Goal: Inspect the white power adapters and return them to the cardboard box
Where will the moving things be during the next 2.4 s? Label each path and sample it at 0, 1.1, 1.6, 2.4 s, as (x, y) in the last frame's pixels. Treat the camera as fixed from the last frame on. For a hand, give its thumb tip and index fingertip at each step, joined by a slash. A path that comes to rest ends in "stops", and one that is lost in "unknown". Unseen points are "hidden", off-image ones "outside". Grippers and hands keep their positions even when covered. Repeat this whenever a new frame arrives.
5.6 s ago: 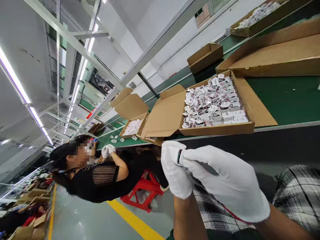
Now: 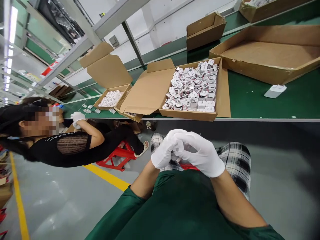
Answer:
white power adapter: (178, 146) (177, 145) (173, 144) (172, 149)
right hand: (176, 151)/(172, 141) (179, 148)/(175, 136) (173, 149)/(171, 140) (176, 151)/(174, 152)

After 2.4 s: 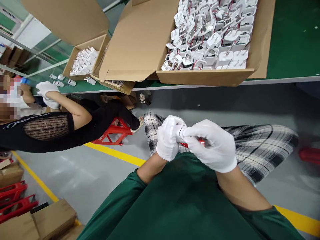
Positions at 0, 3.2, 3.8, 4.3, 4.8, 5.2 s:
white power adapter: (181, 133) (174, 135) (175, 134) (179, 134) (180, 134) (181, 131)
right hand: (186, 136)/(183, 137) (175, 138)/(171, 129) (176, 139)/(171, 131) (179, 138)/(176, 128) (184, 132)/(179, 128) (179, 138)/(176, 119)

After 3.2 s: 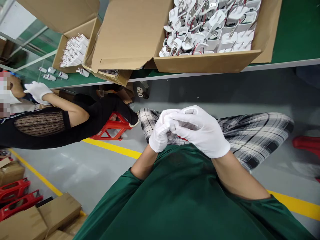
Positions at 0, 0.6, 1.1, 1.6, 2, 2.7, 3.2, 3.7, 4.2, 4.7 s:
white power adapter: (173, 125) (174, 124) (178, 123) (179, 123) (180, 121) (180, 123) (179, 123) (181, 119) stops
right hand: (174, 128)/(169, 118) (175, 128)/(170, 121) (179, 128)/(175, 117) (183, 121)/(178, 117) (178, 129)/(175, 108) (176, 130)/(173, 111) (176, 129)/(173, 111) (183, 124)/(177, 108) (181, 124)/(174, 109) (183, 122)/(175, 111)

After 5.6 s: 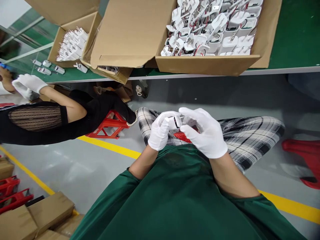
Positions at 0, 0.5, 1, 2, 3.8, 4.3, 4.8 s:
left hand: (165, 117)/(176, 115) (165, 115)/(179, 117) (167, 110)/(177, 125) (174, 119)/(180, 118) (176, 120)/(177, 126) (175, 118)/(176, 133) (169, 112)/(173, 123)
right hand: (180, 126)/(180, 113) (182, 124)/(180, 119) (183, 126)/(178, 128) (183, 122)/(185, 128) unknown

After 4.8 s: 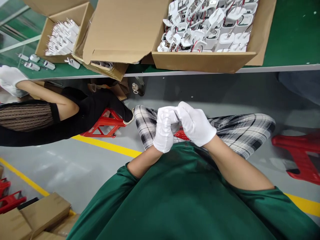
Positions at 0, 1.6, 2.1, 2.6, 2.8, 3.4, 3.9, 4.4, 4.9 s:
white power adapter: (175, 116) (171, 126) (172, 128) (174, 133) (177, 136) (180, 131) (187, 137) (188, 139) (191, 140)
left hand: (166, 109)/(170, 121) (168, 115)/(174, 133) (172, 123)/(171, 124) unknown
right hand: (176, 109)/(183, 118) (168, 127)/(177, 130) (167, 130)/(173, 129) (171, 133)/(169, 126) (173, 139)/(171, 131) (177, 136)/(176, 122) (186, 139)/(182, 129) (190, 141)/(188, 133) (192, 143)/(189, 135)

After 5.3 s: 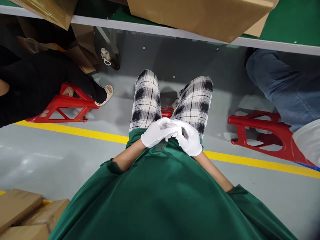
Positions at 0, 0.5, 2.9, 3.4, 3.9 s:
left hand: (177, 129)/(174, 126) (181, 133)/(175, 130) (181, 127)/(174, 130) (185, 132)/(176, 128) (183, 131)/(181, 126)

